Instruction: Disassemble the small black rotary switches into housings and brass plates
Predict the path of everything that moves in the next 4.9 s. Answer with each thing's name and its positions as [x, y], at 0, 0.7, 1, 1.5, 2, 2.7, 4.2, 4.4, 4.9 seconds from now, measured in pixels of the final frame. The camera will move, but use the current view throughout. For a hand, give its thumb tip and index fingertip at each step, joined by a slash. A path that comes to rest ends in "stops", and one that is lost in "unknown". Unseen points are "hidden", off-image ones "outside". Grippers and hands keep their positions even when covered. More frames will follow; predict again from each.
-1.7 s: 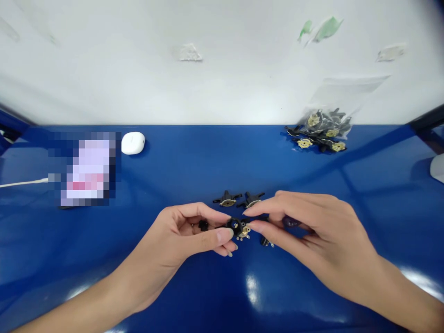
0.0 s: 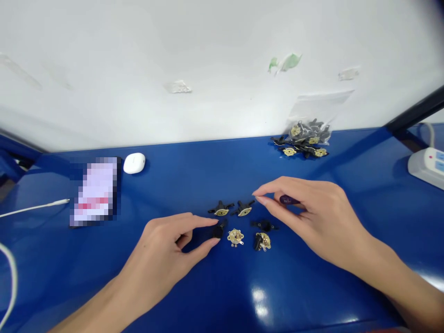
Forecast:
screwdriver with purple and red handle: [289, 200] [286, 204] [285, 205] [285, 207] [281, 213] [274, 222] [270, 237] hidden hidden
black switch housing: [217, 230] [224, 229] stops
small black switch rotor: hidden hidden hidden [184, 239] [214, 234] [239, 223] [240, 237] [241, 238] [239, 234]
left hand: [214, 235]/[218, 223] [218, 236]/[227, 223] [219, 235]/[230, 220] [224, 234]/[225, 216] [198, 213]/[235, 216] [200, 212]/[223, 213] [225, 226]/[227, 230] [221, 220]/[224, 228] [221, 220]/[224, 228]
right hand: [265, 199]/[259, 200] [264, 201]/[258, 203] [265, 202]/[259, 204] [263, 204]/[256, 205] [237, 243]/[229, 233] [249, 222]/[245, 222] [259, 225]/[252, 237] [261, 223]/[252, 234] [257, 224]/[248, 233]

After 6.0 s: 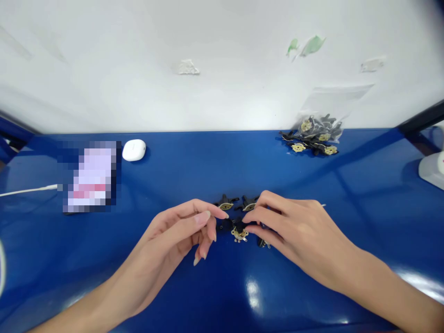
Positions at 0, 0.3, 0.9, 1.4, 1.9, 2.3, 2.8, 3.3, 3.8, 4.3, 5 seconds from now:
screwdriver with purple and red handle: hidden hidden hidden hidden hidden [272, 235] [259, 252] [270, 231] [263, 238] [262, 266] [256, 268]
left hand: [211, 210]/[227, 218] [211, 213]/[227, 220] [211, 212]/[225, 220] [212, 212]/[227, 221] [213, 214]/[228, 222] [205, 211]/[233, 222] [205, 225]/[247, 220] [182, 196]/[211, 197] [188, 198]/[218, 203] [196, 219]/[248, 218] [204, 233]/[257, 227]
right hand: [252, 222]/[248, 226] [253, 221]/[249, 225] [254, 222]/[248, 227] [258, 221]/[251, 232] [253, 221]/[248, 228] [250, 228]/[242, 226] [239, 237]/[233, 245] [249, 229]/[249, 233] [244, 234]/[244, 238] [236, 242]/[230, 245] [240, 251]/[231, 265]

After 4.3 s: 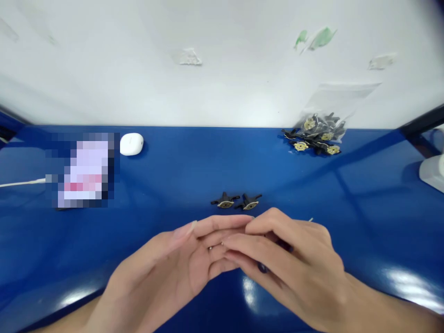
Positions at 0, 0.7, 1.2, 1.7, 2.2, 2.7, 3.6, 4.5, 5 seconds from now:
screwdriver with purple and red handle: [264, 266] [258, 269] [254, 283] [248, 283] [274, 223] [270, 230] [262, 232] [263, 228] [269, 227]
left hand: [197, 217]/[251, 217] [205, 232]/[262, 226] [203, 231]/[271, 232] unknown
right hand: [237, 242]/[231, 244] [242, 250]/[231, 265] [237, 260]/[237, 280] [244, 266]/[233, 278] [255, 215]/[255, 222] [253, 221]/[257, 232] [254, 230]/[255, 236] stops

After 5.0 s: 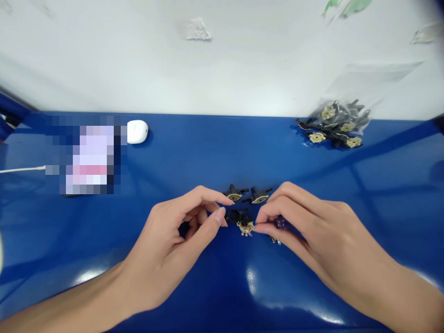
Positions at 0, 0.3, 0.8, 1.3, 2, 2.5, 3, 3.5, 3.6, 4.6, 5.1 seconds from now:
screwdriver with purple and red handle: [281, 223] [274, 226] [271, 232] [266, 236] [294, 203] [313, 182] [305, 178] [312, 183] [312, 183] [316, 184] [318, 185]
black switch housing: [235, 216] [235, 216] [235, 216] [235, 216] [235, 216] [235, 216] [229, 214] [231, 225] [231, 226] [236, 230] [236, 230]
black rotary switch with brass plate: [259, 196] [259, 196] [259, 196] [259, 196] [259, 196] [259, 196] [259, 196] [259, 196] [259, 196] [259, 195] [253, 244]
left hand: [226, 211]/[233, 209] [228, 213]/[232, 211] [226, 212]/[232, 211] [227, 212]/[231, 212] [225, 216]/[231, 213] [227, 224]/[239, 208] [222, 221]/[235, 210] [224, 228]/[227, 222] [224, 227]/[226, 222] [226, 221]/[226, 219] [238, 252]/[263, 223]
right hand: [260, 224]/[263, 228] [262, 227]/[258, 233] [267, 226]/[256, 236] [274, 222]/[259, 239] [277, 206]/[269, 208] [298, 181]/[285, 169] [295, 180]/[293, 176] [293, 179]/[289, 175] [293, 178]/[289, 175] [269, 199]/[260, 196] [269, 249]/[264, 245]

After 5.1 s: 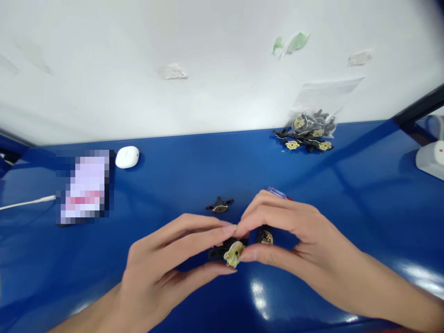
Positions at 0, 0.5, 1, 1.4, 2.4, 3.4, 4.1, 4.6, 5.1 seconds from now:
screwdriver with purple and red handle: [280, 194] [278, 192] [326, 165] [285, 195] [278, 207] [275, 209] [277, 210] [274, 210] [272, 211]
black rotary switch with brass plate: [232, 253] [218, 233] [212, 225] [204, 226] [201, 223] [203, 223] [207, 228] stops
left hand: [223, 262]/[237, 233] [213, 240]/[218, 226] [215, 238]/[217, 216] [212, 239]/[213, 219] [212, 233]/[204, 213] [213, 234]/[208, 212] [218, 238]/[218, 217] [218, 238]/[215, 217] [216, 238]/[213, 218]
right hand: [243, 255]/[240, 253] [268, 194]/[282, 192] [328, 142]/[326, 160] [283, 180]/[273, 198] [263, 218]/[261, 215] [261, 213]/[262, 219] [258, 211]/[284, 233] [258, 219]/[270, 229] [265, 212]/[258, 208]

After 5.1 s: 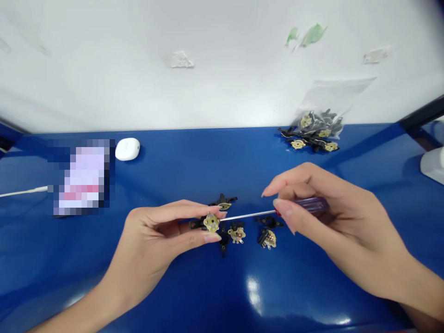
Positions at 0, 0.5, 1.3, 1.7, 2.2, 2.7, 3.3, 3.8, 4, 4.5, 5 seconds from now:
screwdriver with purple and red handle: [284, 210] [286, 211] [289, 217] [286, 216] [287, 214] [292, 210] [284, 224] [284, 223] [285, 225] [283, 226] [287, 226]
black rotary switch with brass plate: [210, 223] [216, 232] [216, 232] [212, 229] [213, 229] [212, 228] [216, 237] [215, 235] [215, 235] [217, 239] [220, 242]
left hand: [221, 236]/[219, 215] [226, 246]/[226, 223] [228, 244]/[225, 225] [224, 244]/[219, 225] [225, 243]/[220, 224] [225, 240]/[220, 224] [229, 253]/[223, 232] [229, 250]/[223, 230] [229, 250]/[223, 230] [232, 250]/[227, 234] [235, 260]/[228, 242]
right hand: [275, 211]/[267, 206] [276, 212]/[269, 203] [284, 205]/[270, 197] [282, 208]/[271, 201] [277, 208]/[274, 202] [284, 203]/[284, 194] [278, 224]/[277, 209] [279, 220]/[278, 208] [278, 224]/[276, 207] [276, 222]/[271, 210] [279, 215]/[270, 207]

